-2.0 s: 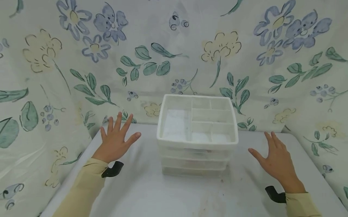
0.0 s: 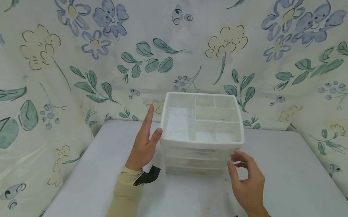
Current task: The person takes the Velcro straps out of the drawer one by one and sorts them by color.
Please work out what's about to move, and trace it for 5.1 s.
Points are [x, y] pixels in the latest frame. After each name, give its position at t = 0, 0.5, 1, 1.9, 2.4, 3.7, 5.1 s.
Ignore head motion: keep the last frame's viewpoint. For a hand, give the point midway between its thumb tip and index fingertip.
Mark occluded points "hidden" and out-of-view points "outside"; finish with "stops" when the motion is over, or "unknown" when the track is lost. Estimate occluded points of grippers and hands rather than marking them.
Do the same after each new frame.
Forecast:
clear plastic drawer: [200, 153] [200, 153] [201, 153] [200, 152] [200, 156] [200, 164] [200, 166]
left hand: [150, 117] [155, 119] [157, 120] stops
right hand: [222, 155] [194, 161] [187, 158] [188, 158] [188, 163] [188, 178] [189, 199]

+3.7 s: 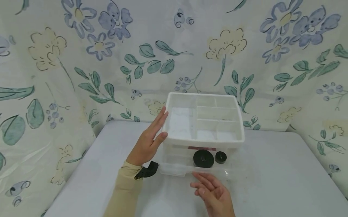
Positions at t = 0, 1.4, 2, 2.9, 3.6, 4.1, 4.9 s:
right hand: [189, 176] [190, 196] [212, 185] [212, 157] [207, 164] [209, 161] [212, 164]

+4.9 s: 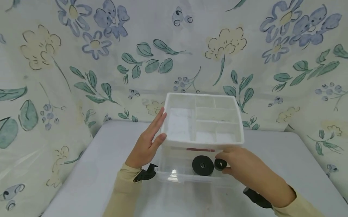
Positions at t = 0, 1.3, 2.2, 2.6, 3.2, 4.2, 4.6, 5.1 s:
small black Velcro roll: [220, 164] [245, 157] [256, 153] [254, 155] [246, 162] [244, 169] [241, 171] [241, 171]
right hand: [210, 165] [233, 157] [245, 154] [242, 156] [235, 162] [232, 168] [234, 164] [240, 155]

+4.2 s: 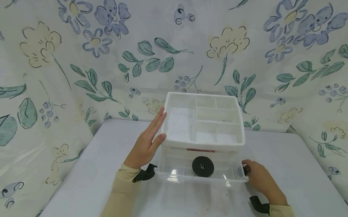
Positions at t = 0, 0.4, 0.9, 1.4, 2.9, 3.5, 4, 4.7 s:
large black Velcro roll: [203, 166] [203, 166] [203, 166] [203, 166] [203, 166] [202, 165] [204, 166] [225, 157]
right hand: [233, 169] [235, 164] [241, 156] [228, 156] [196, 169] [196, 168] [196, 167] [220, 161]

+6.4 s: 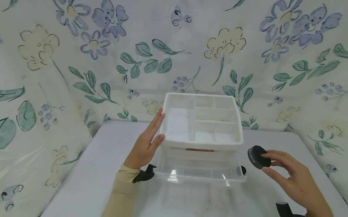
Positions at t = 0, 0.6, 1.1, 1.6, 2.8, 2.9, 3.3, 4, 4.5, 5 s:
large black Velcro roll: [259, 157] [257, 156] [258, 159] [258, 162] [258, 168] stops
right hand: [251, 161] [250, 159] [249, 161] [249, 164] [249, 171] [249, 171] [248, 167] [245, 158] [245, 157] [230, 172]

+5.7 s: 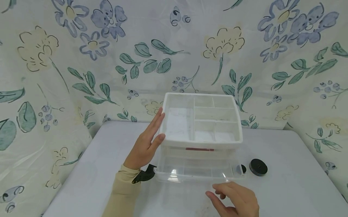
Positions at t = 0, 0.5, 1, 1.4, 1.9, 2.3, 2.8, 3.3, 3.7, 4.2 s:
clear plastic drawer: [200, 165] [200, 165] [200, 165] [200, 165] [200, 162] [200, 160] [199, 156] [200, 154] stops
right hand: [201, 189] [193, 190] [189, 186] [190, 182] [190, 175] [190, 168] [189, 161] [189, 157] stops

